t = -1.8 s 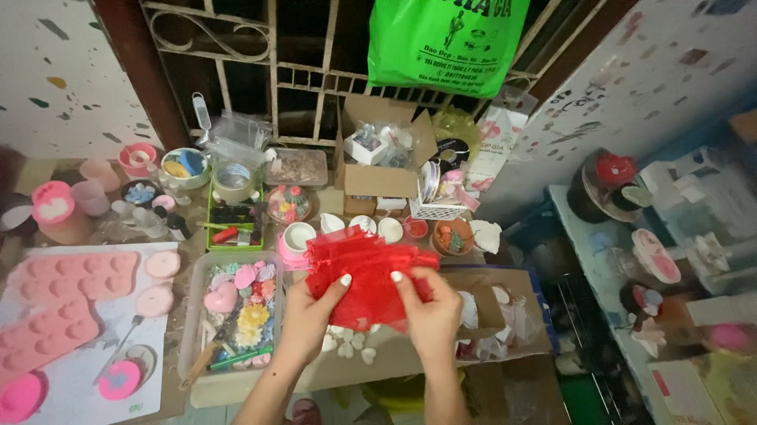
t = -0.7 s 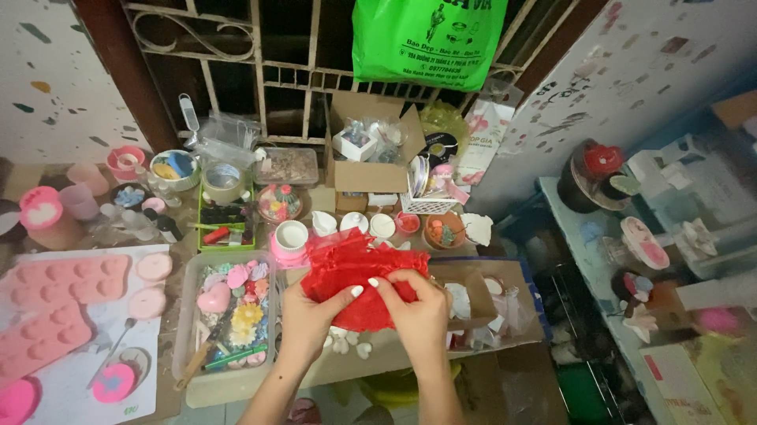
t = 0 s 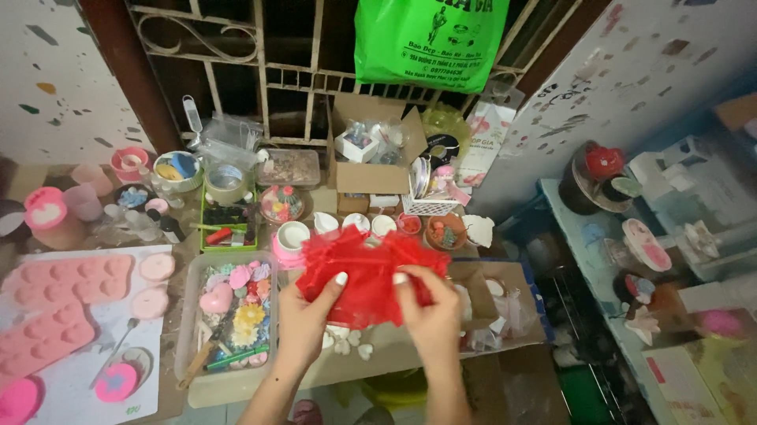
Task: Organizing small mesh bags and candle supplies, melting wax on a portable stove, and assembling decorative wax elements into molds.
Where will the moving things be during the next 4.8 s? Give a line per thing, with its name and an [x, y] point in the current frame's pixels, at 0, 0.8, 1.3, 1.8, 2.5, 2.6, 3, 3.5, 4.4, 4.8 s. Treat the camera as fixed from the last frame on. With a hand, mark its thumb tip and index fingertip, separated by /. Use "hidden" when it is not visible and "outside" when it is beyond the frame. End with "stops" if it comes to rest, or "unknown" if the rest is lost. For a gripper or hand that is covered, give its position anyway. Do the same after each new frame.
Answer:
bunch of red mesh bags: [367, 277] [355, 284] [369, 282] [353, 293] [406, 268] [377, 282] [363, 284] [355, 290] [369, 287] [411, 285]
left hand: [339, 280]/[342, 268] [343, 290]/[342, 272] [321, 282]/[323, 266] [313, 274]/[310, 258] [319, 286]/[315, 268] [327, 293]/[317, 263] [349, 299]/[320, 251] [345, 297]/[347, 274] [373, 294]/[362, 269] [408, 294]/[382, 251]
right hand: [412, 277]/[405, 267] [379, 280]/[382, 273] [434, 273]/[442, 258] [375, 299]/[380, 290] [415, 269]/[424, 271] [396, 278]/[400, 274] [368, 288]/[370, 277] [372, 290]/[408, 236] [512, 307]/[516, 302] [537, 287]/[538, 275]

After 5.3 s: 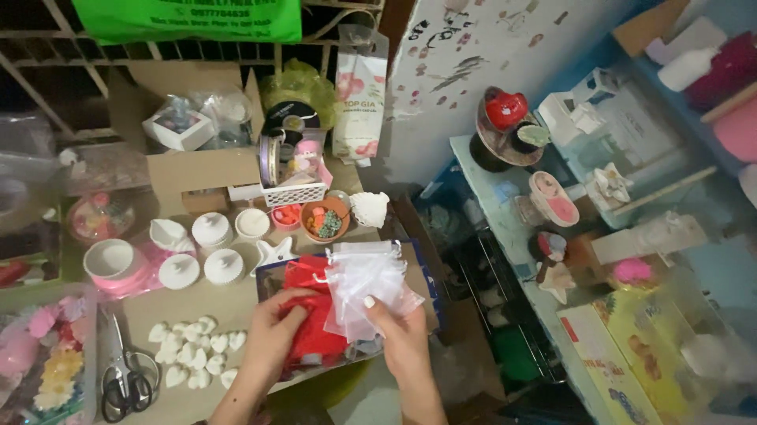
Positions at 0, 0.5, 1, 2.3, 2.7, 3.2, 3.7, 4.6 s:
bunch of red mesh bags: [310, 309] [312, 302] [307, 293] [269, 279] [273, 278] [275, 277] [260, 275] [252, 274]
bunch of white mesh bags: [367, 289] [368, 297] [360, 298] [347, 295] [343, 298] [345, 295] [343, 287] [300, 291]
left hand: [306, 309]/[317, 300] [304, 301]/[300, 282] [318, 303]/[319, 301] [288, 301]/[292, 293] [297, 299]/[301, 302] [287, 302]/[295, 310] [283, 300]/[285, 301] [271, 318]/[268, 311]
right hand: [368, 303]/[372, 276] [378, 303]/[375, 278] [373, 305]/[371, 285] [383, 297]/[382, 274] [362, 296]/[366, 269] [363, 293]/[370, 270] [381, 287]/[383, 277] [321, 293]/[321, 279]

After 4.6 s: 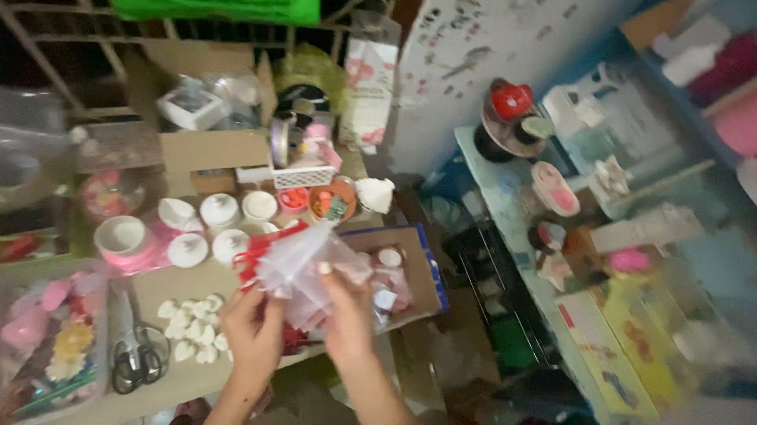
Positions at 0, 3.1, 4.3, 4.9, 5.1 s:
bunch of red mesh bags: [260, 254] [48, 335] [312, 292] [451, 236] [432, 242]
bunch of white mesh bags: [307, 272] [11, 342] [345, 289] [485, 253] [463, 258]
left hand: [278, 297]/[275, 291] outside [336, 292]/[308, 256] [212, 271]/[218, 233] [168, 270]/[186, 240]
right hand: [328, 273]/[328, 260] [426, 237]/[428, 220] [404, 265]/[388, 261] [485, 272]/[482, 258] [456, 272]/[470, 238]

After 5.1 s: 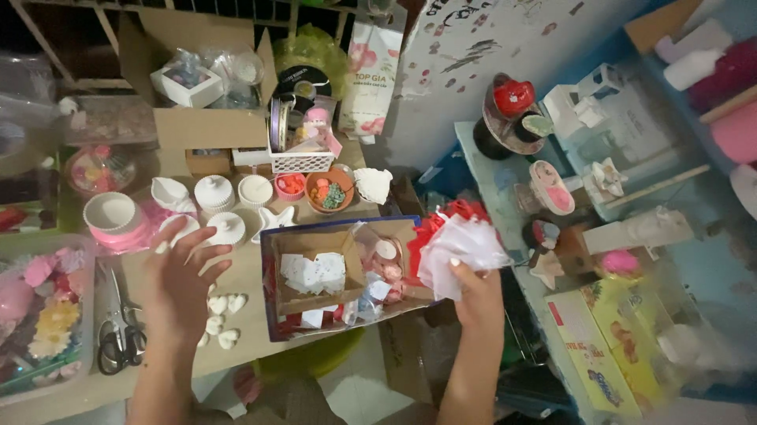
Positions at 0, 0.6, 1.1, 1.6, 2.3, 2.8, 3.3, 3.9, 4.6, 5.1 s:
bunch of red mesh bags: [432, 234] [385, 232] [304, 264] [289, 302] [408, 268] [407, 272] hidden hidden hidden hidden
bunch of white mesh bags: [461, 251] [413, 256] [341, 281] [316, 298] [403, 287] [400, 288] [404, 279] stops
left hand: [165, 247]/[183, 219] [252, 258]/[272, 246] [324, 302]/[306, 234] [307, 289]/[303, 247] [58, 265]/[64, 243] outside outside outside outside outside
right hand: [454, 265]/[469, 232] [409, 266]/[418, 239] [340, 292]/[370, 227] [322, 291]/[333, 259] [409, 279]/[426, 257] [408, 284]/[428, 266] [417, 254]/[427, 243] outside outside outside

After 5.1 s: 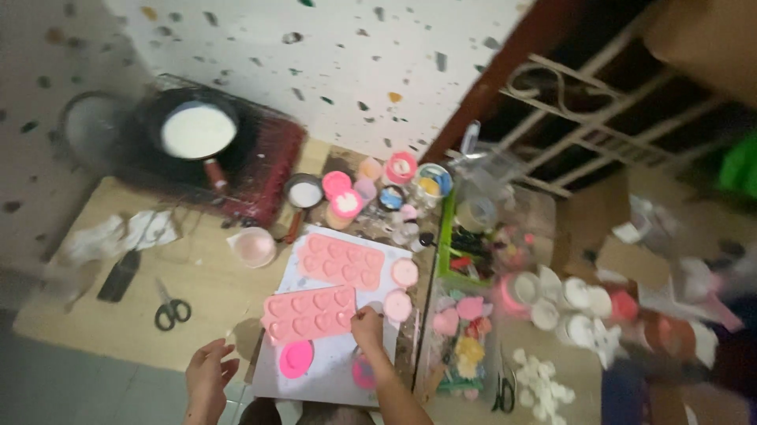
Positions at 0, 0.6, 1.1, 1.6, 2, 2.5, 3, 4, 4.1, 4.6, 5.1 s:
pile of white wax hearts: [542, 385] [542, 385] [542, 385] [542, 385] [556, 367] [557, 365] [552, 363] stops
pink silicone heart mold: [310, 314] [337, 306] stops
left hand: [222, 346]/[222, 344] [286, 291]/[286, 291] [328, 289]/[329, 290] [377, 326]/[375, 320] [403, 361]/[399, 355] [434, 378]/[425, 366] [418, 395]/[406, 390] [419, 400]/[407, 394] [418, 403]/[404, 396] [417, 402]/[406, 396] [407, 410]/[395, 406]
right hand: [355, 313]/[357, 312] [488, 367]/[515, 363] outside [581, 403]/[591, 368] [583, 405]/[591, 366] [575, 394]/[579, 362] [560, 354]/[565, 336] [573, 370]/[573, 353] [574, 363]/[575, 352] [567, 370]/[573, 354] [564, 358]/[563, 332]

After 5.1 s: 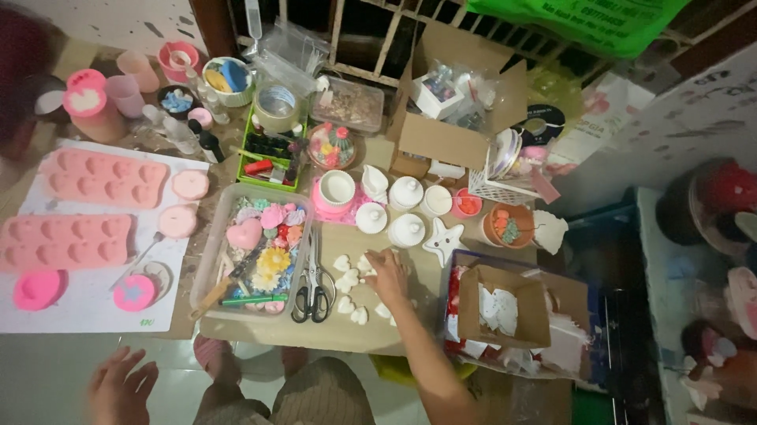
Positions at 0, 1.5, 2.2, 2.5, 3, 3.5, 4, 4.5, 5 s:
pile of white wax hearts: [357, 286] [371, 274] [371, 274] [371, 274] [371, 274] hidden hidden hidden hidden
pink silicone heart mold: [65, 242] [65, 242] [65, 242] [49, 257] [6, 225] stops
left hand: [127, 356]/[126, 353] [108, 333]/[123, 318] outside outside outside outside outside outside outside
right hand: [362, 281]/[363, 254] [239, 279]/[238, 272] [113, 229]/[122, 201] [94, 224]/[101, 202] [5, 186]/[28, 190] outside outside outside outside

